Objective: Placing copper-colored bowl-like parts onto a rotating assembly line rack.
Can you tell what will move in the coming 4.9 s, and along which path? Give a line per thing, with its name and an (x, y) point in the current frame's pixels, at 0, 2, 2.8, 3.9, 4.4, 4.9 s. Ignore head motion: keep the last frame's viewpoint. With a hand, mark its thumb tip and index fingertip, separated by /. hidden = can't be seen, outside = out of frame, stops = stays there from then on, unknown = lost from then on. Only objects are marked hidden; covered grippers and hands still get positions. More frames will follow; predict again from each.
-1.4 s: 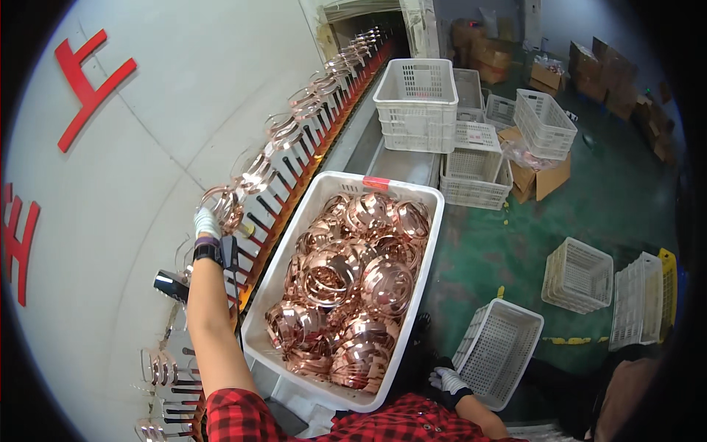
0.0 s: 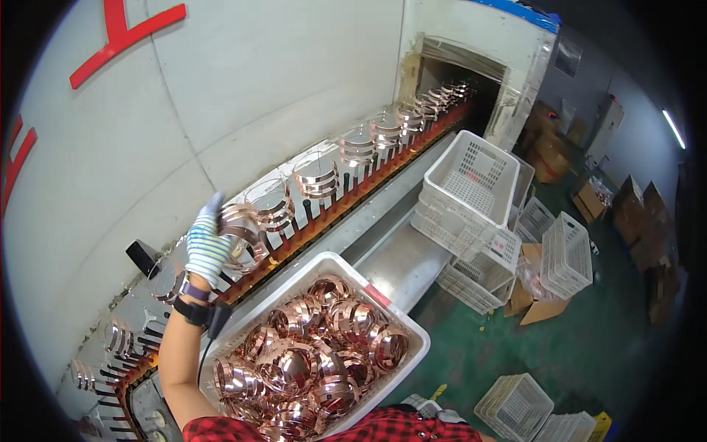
bunch of copper-colored ring parts: (242, 236) (378, 158) (397, 138) (405, 133) (428, 108) (291, 324)
left hand: (230, 221)/(226, 199) (361, 159)/(353, 159) (388, 136)/(386, 138) (393, 133)/(387, 137) (413, 97)/(418, 98) (274, 337)/(279, 326)
right hand: (431, 412)/(431, 415) (470, 273)/(470, 278) (488, 251)/(487, 259) (490, 269)/(489, 276) (485, 261)/(479, 261) (450, 269)/(444, 270)

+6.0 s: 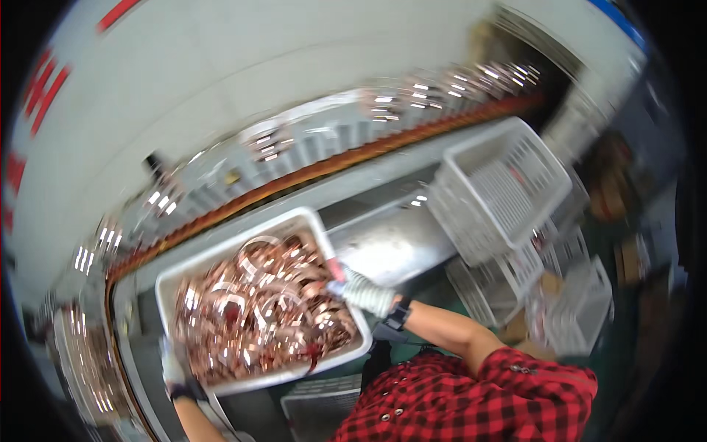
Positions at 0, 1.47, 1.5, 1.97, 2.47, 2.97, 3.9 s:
white crate full of copper-colored parts: (263, 304) (562, 418) (563, 420) (591, 404) (612, 349) (597, 322) (596, 317)
left hand: (174, 353)/(167, 345) (576, 370)/(571, 368) (578, 374)/(574, 371) (597, 367)/(593, 366) (600, 323)/(595, 323) (585, 311)/(579, 314) (583, 362)/(579, 364)
right hand: (324, 290)/(321, 274) outside outside outside (608, 380)/(607, 380) (600, 340)/(599, 341) (591, 332)/(589, 332)

